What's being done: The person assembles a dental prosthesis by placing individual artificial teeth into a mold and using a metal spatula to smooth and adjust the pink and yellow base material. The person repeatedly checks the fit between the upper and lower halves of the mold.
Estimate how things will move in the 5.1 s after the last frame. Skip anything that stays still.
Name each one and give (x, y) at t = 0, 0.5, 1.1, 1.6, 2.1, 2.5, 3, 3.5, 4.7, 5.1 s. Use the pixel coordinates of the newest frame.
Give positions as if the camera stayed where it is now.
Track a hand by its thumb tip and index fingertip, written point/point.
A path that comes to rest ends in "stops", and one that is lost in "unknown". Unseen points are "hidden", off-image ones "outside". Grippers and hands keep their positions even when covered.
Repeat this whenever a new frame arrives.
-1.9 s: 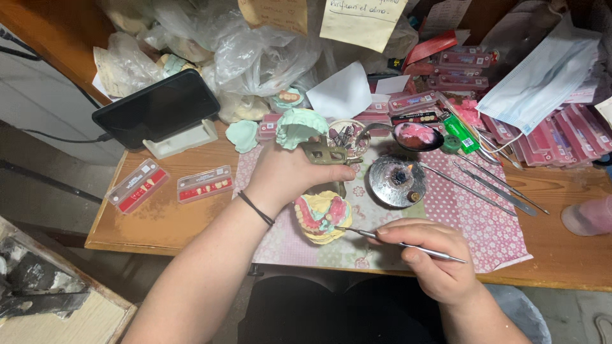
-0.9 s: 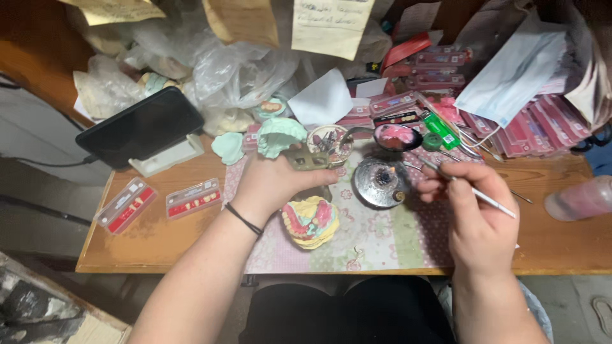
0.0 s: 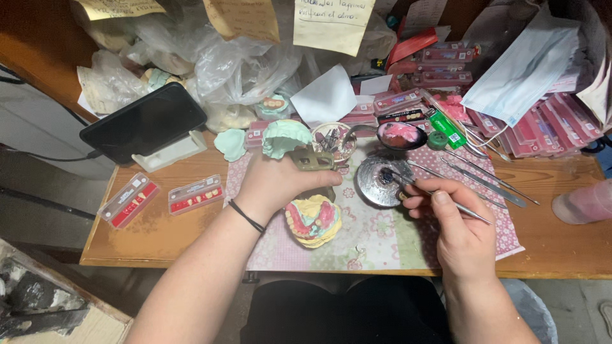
metal wax spatula: (440, 197) (444, 199) (444, 199) (447, 213) (377, 244) (379, 244) (382, 244) (451, 190) (432, 195) (438, 198)
left hand: (348, 179)/(308, 137) (352, 179)/(311, 139) (342, 180)/(320, 147) (342, 182)/(321, 151) (341, 180)/(323, 144) (342, 181)/(322, 147) (341, 180)/(322, 142) (340, 180)/(322, 155) (289, 175)/(265, 139) (204, 190)/(197, 202)
right hand: (434, 193)/(419, 185) (440, 194)/(424, 187) (440, 194)/(425, 189) (436, 203)/(420, 196) (380, 252)/(361, 240) (382, 250)/(361, 237) (385, 253)/(364, 238) (451, 191)/(438, 181) (442, 204)/(442, 192) (459, 190)/(461, 186)

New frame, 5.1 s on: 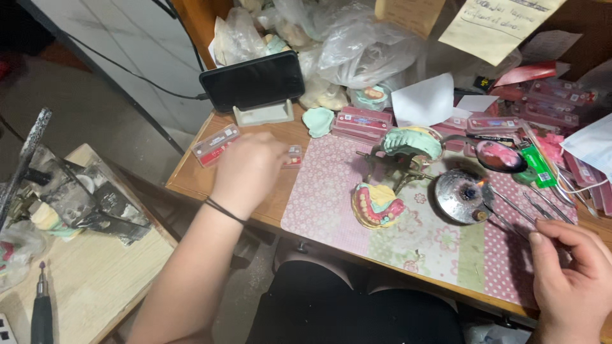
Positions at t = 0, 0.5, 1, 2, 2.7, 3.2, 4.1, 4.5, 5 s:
small artificial tooth: hidden hidden hidden (407, 202) hidden hidden (390, 213) stops
left hand: (285, 157)/(276, 165) (290, 157)/(281, 160) (282, 161)/(279, 166) (402, 214)/(406, 212) (395, 179)/(419, 119) (405, 169)/(420, 137) (415, 173)/(427, 144) stops
right hand: (538, 230)/(542, 227) (541, 232)/(544, 228) (540, 231)/(543, 229) (424, 227)/(417, 206) (407, 214)/(409, 205) (399, 217)/(397, 210) (394, 218)/(388, 210) (392, 216)/(385, 211) (391, 217)/(383, 213)

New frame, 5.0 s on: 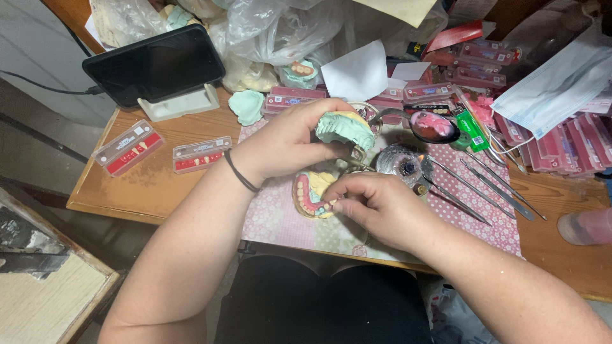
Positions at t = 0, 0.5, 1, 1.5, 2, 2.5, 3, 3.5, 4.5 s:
left hand: (351, 156)/(360, 122) (352, 158)/(361, 124) (352, 158)/(360, 123) (353, 158)/(361, 123) (354, 160)/(360, 122) (353, 160)/(359, 122) (354, 161)/(359, 121) (352, 160)/(360, 124) (337, 135)/(332, 99)
right hand: (333, 206)/(325, 202) (332, 202)/(323, 199) (331, 208)/(320, 196) (327, 204)/(321, 197) (328, 203)/(321, 199) (327, 205)/(320, 196) (331, 202)/(324, 197) (330, 202)/(323, 198) (333, 254)/(335, 175)

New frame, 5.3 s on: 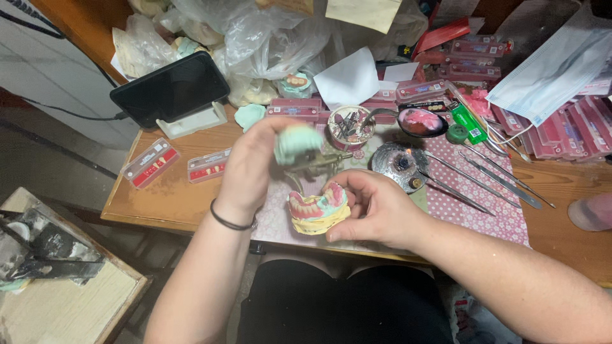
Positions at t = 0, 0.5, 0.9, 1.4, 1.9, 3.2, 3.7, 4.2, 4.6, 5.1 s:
hinged articulator with dental casts: (312, 182) (326, 186) (329, 189) (321, 185) (319, 189) (317, 175) (313, 174) (313, 172) (313, 170) (320, 164)
left hand: (271, 128)/(307, 127) (313, 247)/(324, 154) (330, 222)/(324, 161) (328, 215)/(325, 154) (323, 216)/(322, 154) (332, 123)/(354, 148) (328, 119)/(351, 143) (325, 116)/(347, 141) (323, 114)/(345, 137) (318, 109)/(345, 137)
right hand: (328, 241)/(324, 195) (328, 227)/(329, 184) (329, 233)/(342, 183) (327, 223)/(322, 175) (325, 229)/(319, 180) (325, 215)/(324, 184) (326, 208)/(314, 201) (332, 204)/(320, 201) (374, 205)/(368, 200) (457, 189)/(459, 181)

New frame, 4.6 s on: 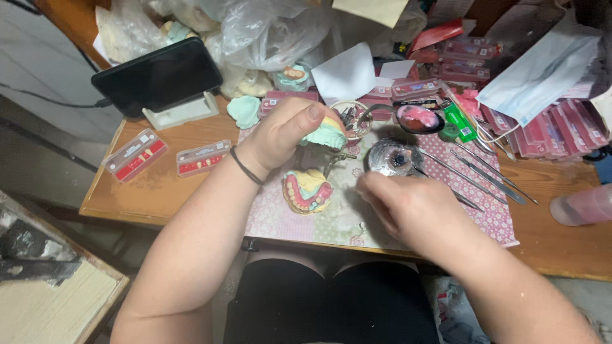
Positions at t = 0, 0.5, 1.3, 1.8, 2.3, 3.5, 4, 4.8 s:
hinged articulator with dental casts: (315, 163) (322, 157) (327, 156) (324, 155) stops
metal wax spatula: (457, 195) (457, 195) (486, 169) (504, 140) (480, 138) (381, 197) (384, 200) (481, 138)
left hand: (327, 106)/(347, 131) (323, 100)/(346, 131) (325, 101)/(348, 133) (324, 98)/(349, 124) (323, 97)/(349, 121) (313, 101)/(342, 131) stops
right hand: (373, 200)/(366, 195) (452, 184)/(453, 177) (484, 194)/(461, 181) (497, 144)/(485, 128) (494, 144)/(481, 139) (394, 204)/(381, 202) (394, 209)/(383, 205) (496, 142)/(481, 140)

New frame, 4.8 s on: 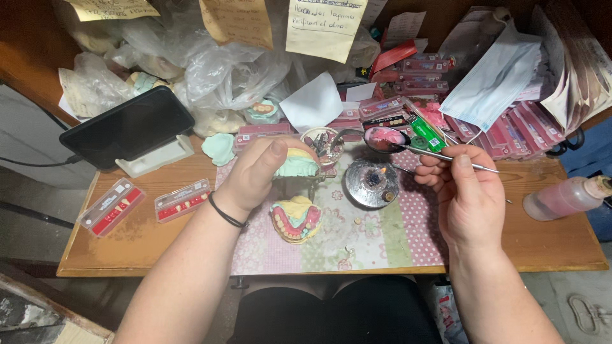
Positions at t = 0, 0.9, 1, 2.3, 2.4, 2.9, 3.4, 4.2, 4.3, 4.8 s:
metal wax spatula: (442, 157) (369, 218) (363, 224) (367, 230) (368, 228) (463, 167) (485, 181) (430, 198) stops
left hand: (283, 141)/(317, 164) (282, 142)/(317, 159) (282, 144)/(317, 159) (282, 145)/(317, 159) (281, 143)/(318, 159) (285, 142)/(320, 164) (287, 142)/(320, 164) (312, 132)/(328, 153) (316, 128)/(331, 153) (308, 130)/(327, 152)
right hand: (460, 154)/(447, 152) (384, 217)/(371, 215) (376, 225)/(365, 222) (378, 234)/(368, 231) (379, 233)/(368, 230) (469, 168)/(460, 161) (476, 207)/(467, 155) (411, 216)/(417, 214) (389, 226)/(392, 226) (365, 228)/(356, 218)

